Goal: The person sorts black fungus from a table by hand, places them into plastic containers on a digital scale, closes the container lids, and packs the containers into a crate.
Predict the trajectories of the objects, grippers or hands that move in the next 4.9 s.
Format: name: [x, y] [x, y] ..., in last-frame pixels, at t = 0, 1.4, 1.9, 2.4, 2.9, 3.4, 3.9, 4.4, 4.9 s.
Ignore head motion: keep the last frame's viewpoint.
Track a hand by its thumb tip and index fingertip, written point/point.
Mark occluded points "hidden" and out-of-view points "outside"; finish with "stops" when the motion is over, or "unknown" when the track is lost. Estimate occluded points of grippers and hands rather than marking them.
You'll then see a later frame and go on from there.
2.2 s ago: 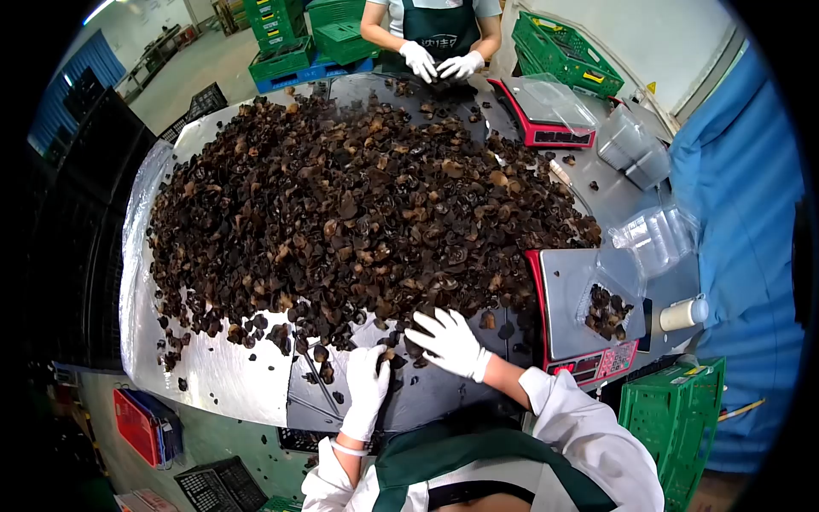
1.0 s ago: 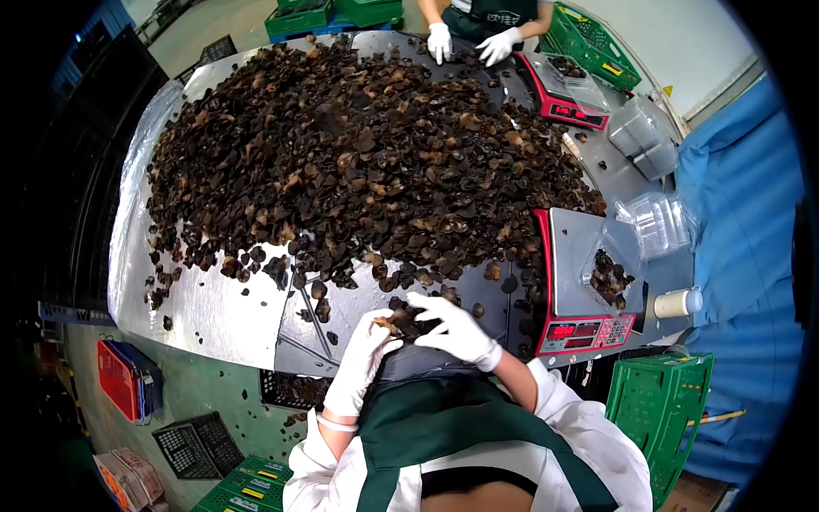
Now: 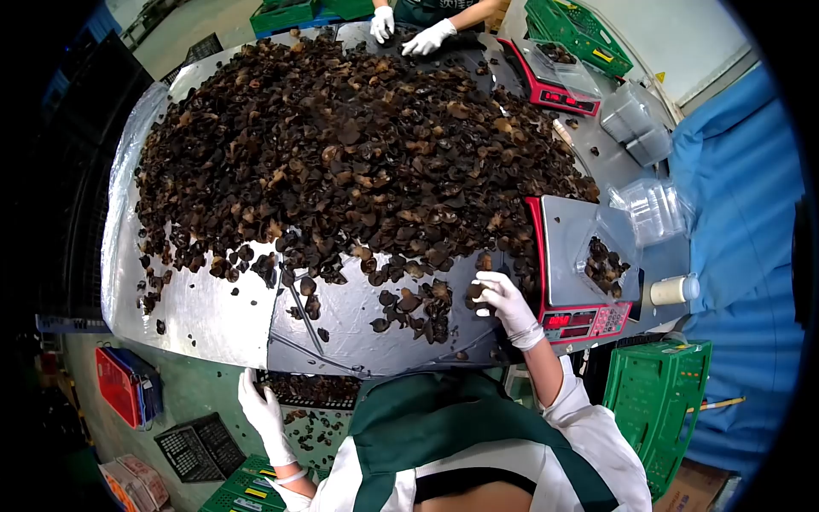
handful of black fungus: [399, 311] [379, 306] [431, 280] [607, 249] [618, 262] hidden hidden hidden hidden
handful of black fungus: [438, 308] [426, 306] [501, 283] [652, 260] [633, 274] hidden hidden hidden hidden
left hand: [263, 389]/[247, 372] [383, 307]/[377, 292] [397, 262]/[428, 249] [603, 222]/[606, 224] [592, 237]/[589, 226] [591, 279]/[595, 265] [590, 285]/[591, 276] stops
right hand: [484, 291]/[478, 276] [424, 308]/[420, 298] [514, 268]/[495, 259] [649, 259]/[652, 256] [644, 269]/[647, 262] [632, 280]/[634, 279] [598, 279]/[604, 268] [590, 276]/[597, 267] [587, 271]/[589, 266]

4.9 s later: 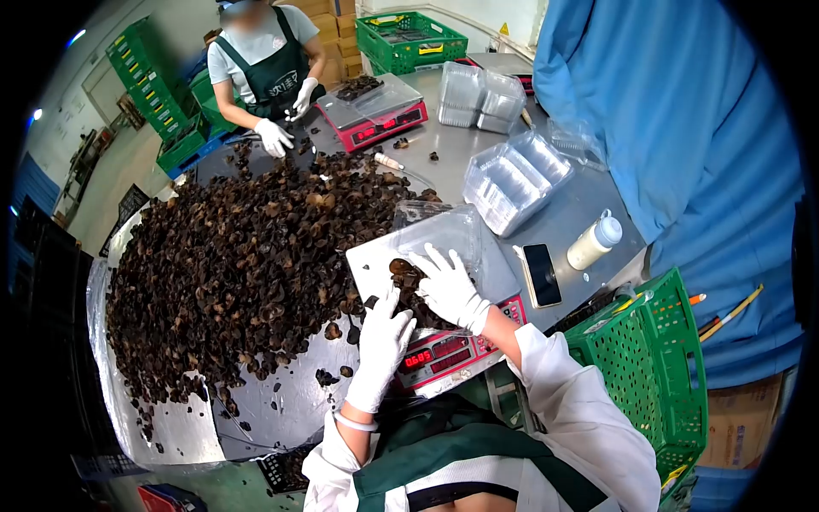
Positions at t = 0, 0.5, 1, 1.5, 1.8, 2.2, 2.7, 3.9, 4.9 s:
handful of black fungus: hidden hidden hidden hidden hidden hidden [289, 387] [286, 365] [410, 296]
handful of black fungus: hidden hidden hidden hidden [291, 379] [309, 367] [309, 367] [337, 368] [443, 301]
left hand: [411, 323]/[408, 311] [351, 374]/[346, 358] [265, 471]/[259, 465] [270, 434]/[265, 422] [265, 416]/[259, 406] [304, 391]/[292, 369] [292, 397]/[288, 385] [279, 368]/[295, 361] [354, 327]/[352, 319]
right hand: [424, 298]/[426, 291] [424, 277]/[421, 271] [282, 409]/[265, 386] [288, 362]/[267, 345] [324, 394]/[309, 389] [340, 355]/[330, 342] [330, 339]/[332, 331] [335, 377]/[333, 352] [464, 282]/[451, 272]

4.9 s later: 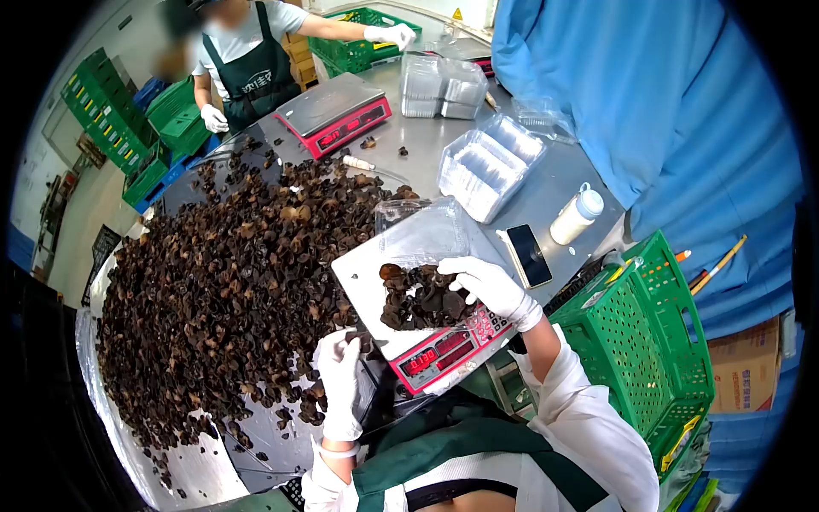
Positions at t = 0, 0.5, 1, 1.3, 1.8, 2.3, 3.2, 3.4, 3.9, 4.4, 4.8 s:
clear plastic clamshell container: [425, 291] [425, 291] [425, 291] [425, 291] [425, 291] [425, 291] [424, 306] [418, 311] [466, 393] [643, 303] hidden
left hand: [354, 341]/[350, 332] [262, 475]/[260, 473] [302, 433]/[292, 426] [324, 413]/[322, 400] [308, 418]/[308, 412] [330, 410]/[324, 395] [385, 348]/[384, 340] [386, 356]/[380, 351] [425, 364]/[422, 340] [414, 365]/[417, 357] [408, 380]/[403, 362]
right hand: [459, 278]/[444, 270] [481, 265]/[474, 256] [322, 392]/[313, 386] [324, 380]/[318, 373] [364, 339]/[360, 320] [509, 292]/[505, 284] [473, 321]/[470, 327] [469, 321]/[465, 322] [516, 382]/[520, 342] [667, 299]/[671, 299] [527, 179]/[530, 171]

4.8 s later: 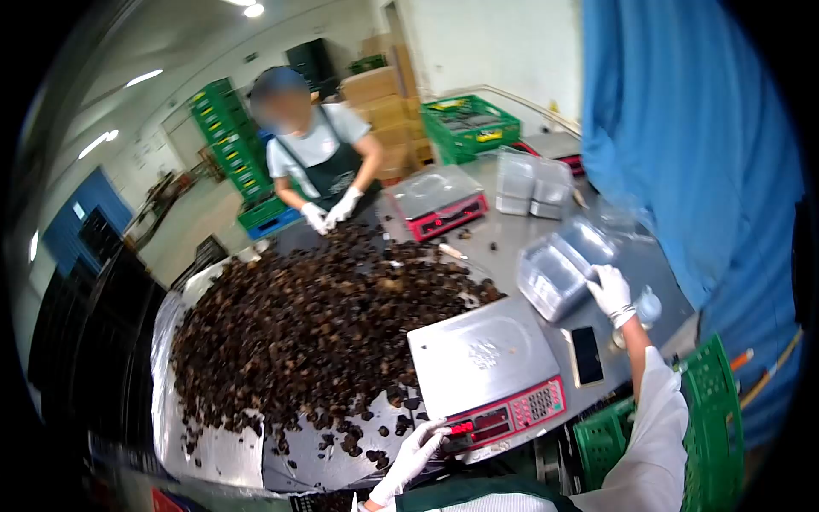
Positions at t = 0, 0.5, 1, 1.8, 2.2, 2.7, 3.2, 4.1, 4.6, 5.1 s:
clear plastic clamshell container: hidden [558, 265] [469, 363] [462, 368] stops
handful of black fungus: hidden hidden hidden hidden hidden [370, 451] [363, 448] [369, 453] [376, 429] [458, 367]
left hand: [437, 436]/[440, 422] [331, 470]/[333, 462] [305, 457]/[307, 451] [300, 455]/[300, 451] [302, 458]/[303, 452] [357, 456]/[349, 435] [343, 459]/[328, 438] [361, 460]/[356, 441] [343, 415]/[351, 412] [411, 358]/[422, 347]
right hand: [586, 283]/[591, 275] [558, 275]/[566, 273] [474, 398]/[485, 394] [390, 442]/[391, 436] [384, 406]/[384, 400] [378, 440]/[367, 427] [363, 444]/[359, 430] [362, 463]/[351, 439] [377, 413]/[368, 411] [463, 356]/[459, 348]

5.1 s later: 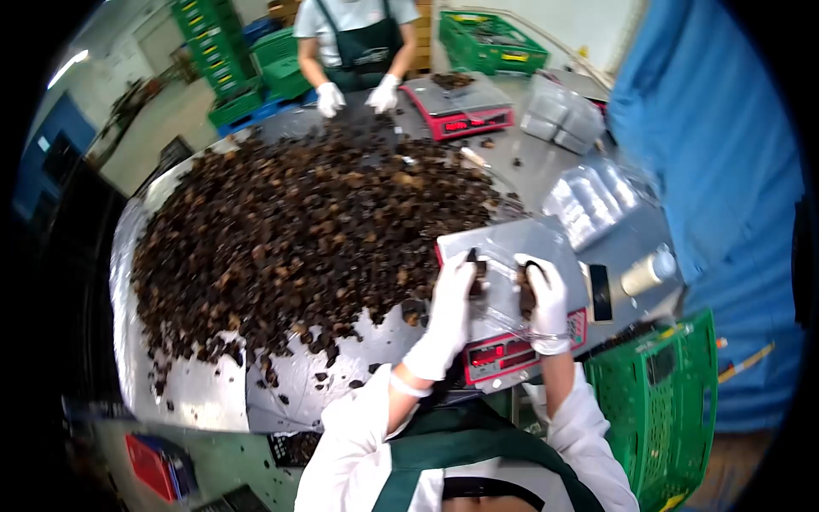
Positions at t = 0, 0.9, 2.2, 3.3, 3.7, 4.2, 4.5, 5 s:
left hand: [469, 268]/[474, 256] [318, 371]/[318, 359] [334, 377]/[332, 365] [336, 400]/[328, 386] [357, 388]/[357, 373] [347, 383]/[350, 375] [280, 412]/[283, 409] [316, 385]/[309, 370]
right hand: [527, 272]/[521, 262] [370, 244]/[394, 204] [365, 311]/[348, 286] [407, 376]/[400, 351] [397, 367]/[392, 358] [374, 380]/[375, 361] [388, 349]/[391, 343] [390, 389]/[391, 348]

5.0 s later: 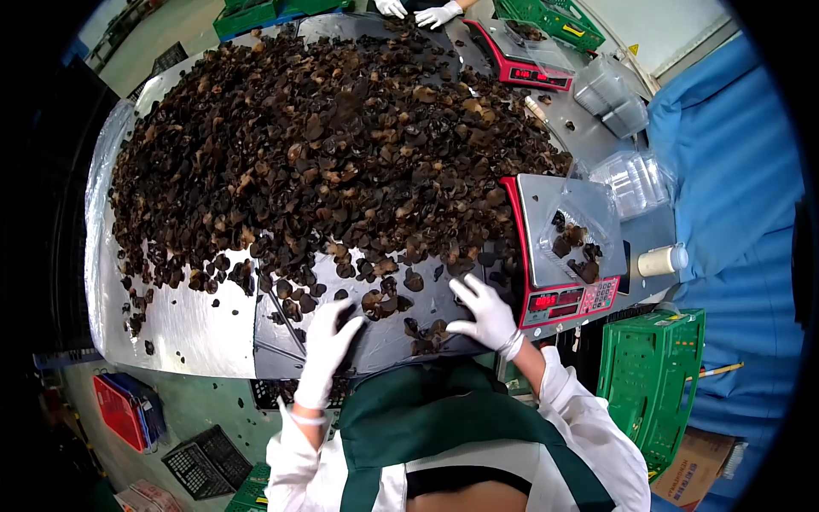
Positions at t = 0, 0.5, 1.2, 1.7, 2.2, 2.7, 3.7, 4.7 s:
handful of black fungus: hidden hidden hidden hidden hidden [391, 316] [402, 311] [592, 233]
left hand: [361, 322]/[351, 303] [373, 332]/[370, 319] [349, 309]/[350, 299] [325, 321]/[328, 318] [355, 293]/[347, 291] [364, 297]/[361, 286] [375, 320]/[373, 313] [574, 212]/[575, 206]
right hand: [449, 329]/[456, 283] [427, 327]/[421, 311] [391, 270]/[382, 251] [442, 268]/[432, 255] [378, 303]/[376, 281] [405, 290]/[405, 287] [419, 302]/[420, 294] [604, 243]/[606, 229]

